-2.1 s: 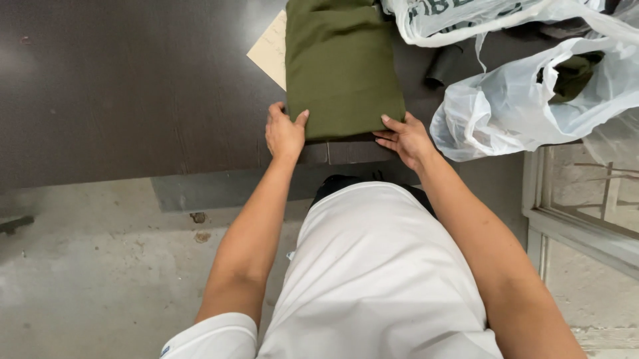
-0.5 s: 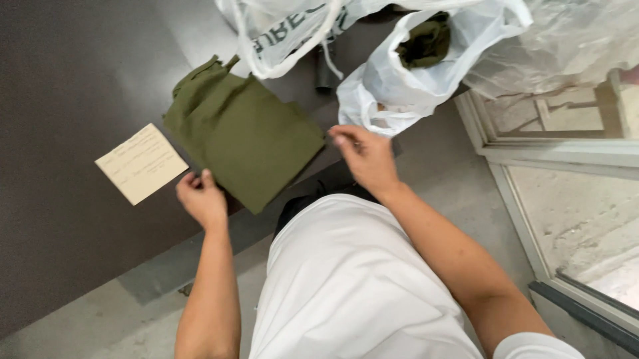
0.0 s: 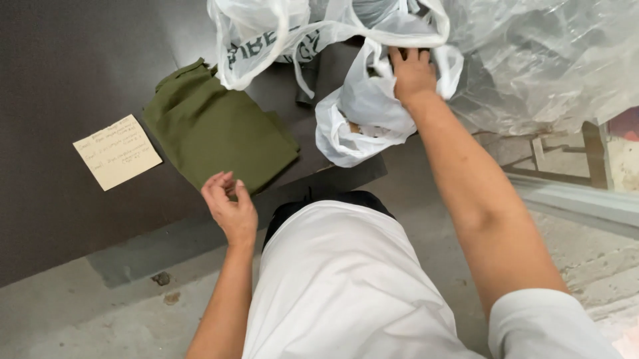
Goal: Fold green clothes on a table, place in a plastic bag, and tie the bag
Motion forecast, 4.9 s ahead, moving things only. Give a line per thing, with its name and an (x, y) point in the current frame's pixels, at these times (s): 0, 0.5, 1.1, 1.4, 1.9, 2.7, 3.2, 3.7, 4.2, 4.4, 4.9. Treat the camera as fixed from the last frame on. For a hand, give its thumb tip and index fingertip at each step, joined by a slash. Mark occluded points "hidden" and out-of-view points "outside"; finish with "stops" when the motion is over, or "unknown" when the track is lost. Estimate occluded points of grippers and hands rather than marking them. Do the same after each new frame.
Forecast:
ribbed green fabric bundle with white label: (391, 60) (421, 38) (452, 57) (438, 119) (465, 43) (340, 49) (342, 51) (340, 67) (334, 81) stops
plain white plastic bag with handles: (399, 85) (435, 61) (462, 71) (436, 64) (378, 94) (422, 65) stops
left hand: (234, 184)/(230, 176) (311, 165)/(315, 158) (384, 51)/(373, 67) (368, 67)/(363, 74) (358, 87)/(348, 89) (332, 68)/(323, 39) (328, 70)/(323, 38) (349, 114)/(333, 63) (329, 126)/(326, 65) (327, 128)/(325, 67) (338, 123)/(324, 70)
right hand: (399, 79)/(393, 49) (453, 52)/(460, 42) (501, 54)/(525, 56) (489, 87)/(523, 102) (462, 77)/(488, 92) (413, 82)/(414, 66) (384, 88)/(379, 73) (373, 99)/(368, 66) (367, 122)/(364, 70) (366, 124)/(366, 63) (361, 126)/(362, 63)

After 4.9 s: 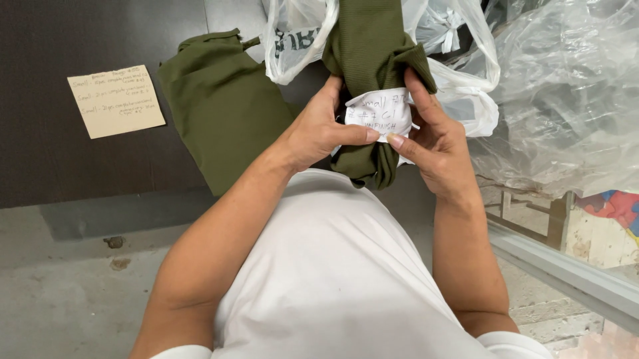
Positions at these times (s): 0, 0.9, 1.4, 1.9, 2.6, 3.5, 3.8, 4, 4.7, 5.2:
ribbed green fabric bundle with white label: (373, 85) (368, 93) (365, 99) (369, 81) (359, 81) (358, 82) (359, 82) (362, 82) (368, 83) (410, 59)
plain white plastic bag with handles: (459, 102) (459, 102) (459, 102) (459, 102) (459, 102) (459, 102) (459, 102) (459, 102) (459, 102) (456, 119)
left hand: (376, 129)/(370, 72) (356, 146)/(365, 92) (350, 144)/(365, 89) (352, 132)/(368, 76) (339, 129)/(357, 81) (339, 127)/(356, 87) (341, 126)/(358, 87) (347, 128)/(368, 79) (356, 132)/(362, 92) (392, 117)/(398, 69)
right hand: (391, 137)/(409, 77) (380, 153)/(420, 71) (383, 157)/(415, 81) (388, 126)/(408, 74) (371, 131)/(397, 73) (369, 135)/(395, 74) (371, 135)/(397, 72) (375, 134)/(398, 74) (451, 98)/(508, 64) (475, 100)/(474, 99)

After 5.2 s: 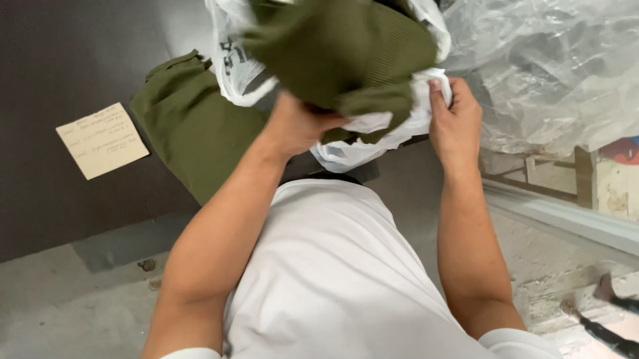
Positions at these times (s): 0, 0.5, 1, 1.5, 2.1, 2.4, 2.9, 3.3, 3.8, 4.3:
ribbed green fabric bundle with white label: (344, 60) (412, 87) (415, 85) (416, 102) hidden hidden hidden hidden hidden hidden
plain white plastic bag with handles: (414, 108) (407, 89) (414, 93) (403, 124) (340, 167) (334, 169) (329, 132) (277, 133) (274, 196) (249, 181)
left hand: (341, 121)/(334, 73) (384, 111)/(393, 80) (329, 104)/(334, 106) (347, 125)/(377, 123) (335, 112)/(348, 94) (335, 111)/(339, 87) (287, 132)/(290, 127) (291, 172)/(285, 173) (277, 207)/(275, 204) (256, 224)/(260, 204)
right hand: (434, 82)/(434, 81) (502, 69)/(477, 69) (537, 61)/(500, 22) (523, 48)/(533, 79) (374, 144)/(363, 119) (372, 125)/(365, 144) (380, 125)/(379, 125) (315, 149)/(301, 150) (294, 180)/(288, 175) (303, 188)/(296, 192)

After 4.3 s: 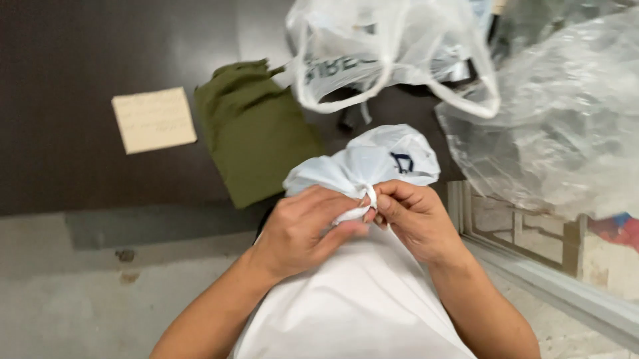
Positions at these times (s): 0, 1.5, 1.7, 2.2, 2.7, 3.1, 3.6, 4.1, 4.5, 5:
olive green folded cloth: (256, 132) (262, 129) (257, 130) (195, 129) (274, 114) stops
plain white plastic bag with handles: (339, 179) (69, 152) stops
black fabric tie with white paper tag: hidden hidden hidden (214, 182) (213, 179) (276, 178) (318, 186) (340, 184) (320, 169) (320, 170)
left hand: (355, 217)/(358, 200) (241, 161)/(216, 167) (231, 156)/(222, 152) (196, 107)/(185, 101) (211, 179)/(199, 175) (265, 180)/(263, 181) (276, 176)/(256, 161) (339, 193)/(324, 161) (299, 168)/(311, 169) (294, 166)/(306, 169)
right hand: (376, 198)/(366, 200) (404, 350)/outside (390, 301)/(377, 277) (415, 222)/(413, 200) (377, 201)/(372, 189) (308, 189)/(300, 179) (328, 176)/(328, 174) (336, 162)/(331, 162) (324, 178)/(317, 145) (342, 169)/(325, 129)

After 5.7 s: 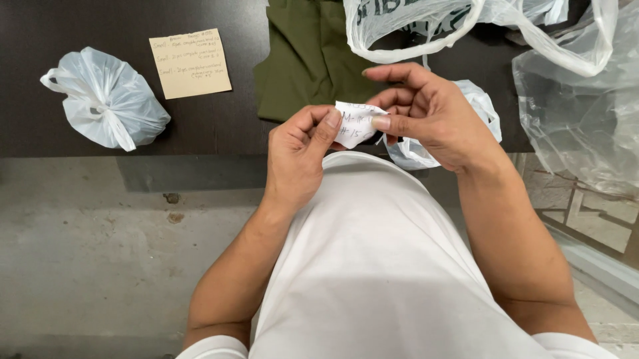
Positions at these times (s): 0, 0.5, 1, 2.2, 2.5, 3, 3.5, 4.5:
olive green folded cloth: (315, 58) (315, 58) (315, 58) (315, 58) (315, 58) (318, 56) (276, 80) (287, 94)
black fabric tie with white paper tag: (359, 125) (363, 126) (361, 129) (357, 131) (349, 127) (389, 121) (377, 128) (364, 127)
left hand: (335, 116)/(344, 118) (337, 113)/(344, 117) (337, 112)/(345, 118) (330, 113)/(340, 118) (318, 103)/(327, 105) (294, 98)/(268, 92) (255, 95)/(251, 99) (281, 110)/(263, 106)
right hand: (377, 121)/(369, 75) (392, 119)/(377, 82) (384, 121)/(374, 82) (382, 125)/(371, 90) (374, 136)/(367, 117) (397, 125)/(396, 120) (382, 138)/(382, 125) (373, 126)/(365, 116)

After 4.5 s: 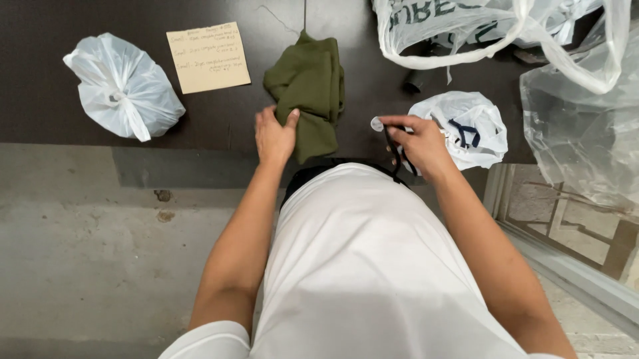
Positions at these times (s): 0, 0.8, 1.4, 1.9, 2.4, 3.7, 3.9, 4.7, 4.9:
olive green folded cloth: (306, 95) (305, 85) (315, 96) (315, 96) (315, 96) (336, 113) (341, 118) (338, 118) (332, 119)
black fabric tie with white paper tag: (384, 132) (340, 112) (350, 140) (321, 133) (310, 102) (335, 116) (348, 123) (342, 114) (336, 115)
left hand: (299, 110)/(280, 106) (296, 89)/(288, 83) (358, 151)/(358, 129) (305, 133)/(303, 127) (277, 102)/(276, 99) (329, 140)/(328, 137) (339, 156)/(335, 155) (344, 130)/(345, 129) (343, 116)/(344, 117)
right hand: (394, 131)/(386, 121) (329, 114)/(335, 108) (370, 134)/(363, 112) (352, 115)/(348, 113) (350, 100)/(349, 97) (351, 121)/(356, 122) (360, 118)/(359, 120) (345, 126)/(343, 119) (339, 130)/(336, 125)

